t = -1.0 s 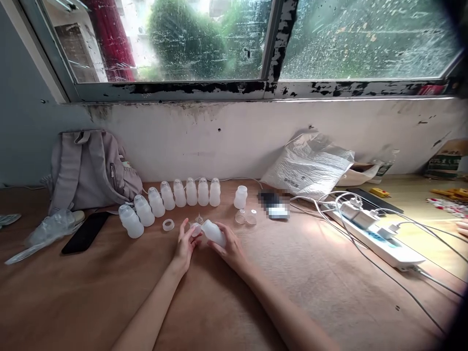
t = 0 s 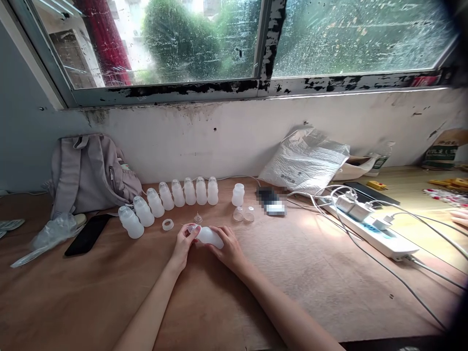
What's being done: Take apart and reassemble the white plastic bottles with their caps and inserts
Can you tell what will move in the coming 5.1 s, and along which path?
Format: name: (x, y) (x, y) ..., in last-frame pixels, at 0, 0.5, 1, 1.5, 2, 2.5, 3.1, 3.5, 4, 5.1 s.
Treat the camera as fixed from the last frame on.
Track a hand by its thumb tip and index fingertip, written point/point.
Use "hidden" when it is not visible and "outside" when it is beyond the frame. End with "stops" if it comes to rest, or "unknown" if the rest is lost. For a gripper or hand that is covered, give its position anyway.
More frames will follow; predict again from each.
white plastic bottle: (211, 237) (212, 237) (212, 237) (212, 237) (214, 244) (205, 247) (205, 254) (205, 255) (206, 255) (209, 236)
white screw collar with clear nipple: (195, 231) (198, 231) (197, 232) (198, 231) (199, 230) (196, 236) (188, 238) (188, 240) (188, 239) (204, 216)
left hand: (199, 228)/(197, 226) (197, 229)/(197, 223) (192, 226)/(193, 222) (195, 227)/(193, 223) (199, 231)/(198, 220) (197, 228)/(198, 228) (196, 233)/(193, 231) (196, 233)/(192, 232) (196, 233)/(193, 233) (211, 235)/(211, 230)
right hand: (209, 244)/(209, 228) (209, 243)/(209, 227) (209, 244)/(209, 228) (209, 243)/(210, 229) (213, 235)/(209, 237) (202, 254)/(202, 238) (200, 250)/(200, 246) (201, 247)/(202, 249) (203, 245)/(202, 250) (214, 233)/(211, 227)

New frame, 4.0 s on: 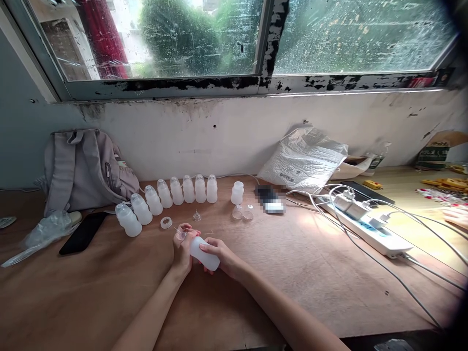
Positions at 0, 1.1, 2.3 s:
white plastic bottle: (205, 253) (208, 235) (205, 235)
white screw collar with clear nipple: (187, 238) (204, 215) (205, 215)
left hand: (195, 232)/(192, 232) (210, 233)/(210, 228) (209, 234)/(204, 225)
right hand: (203, 244)/(201, 248) (213, 231)/(210, 225) (235, 218)/(238, 213)

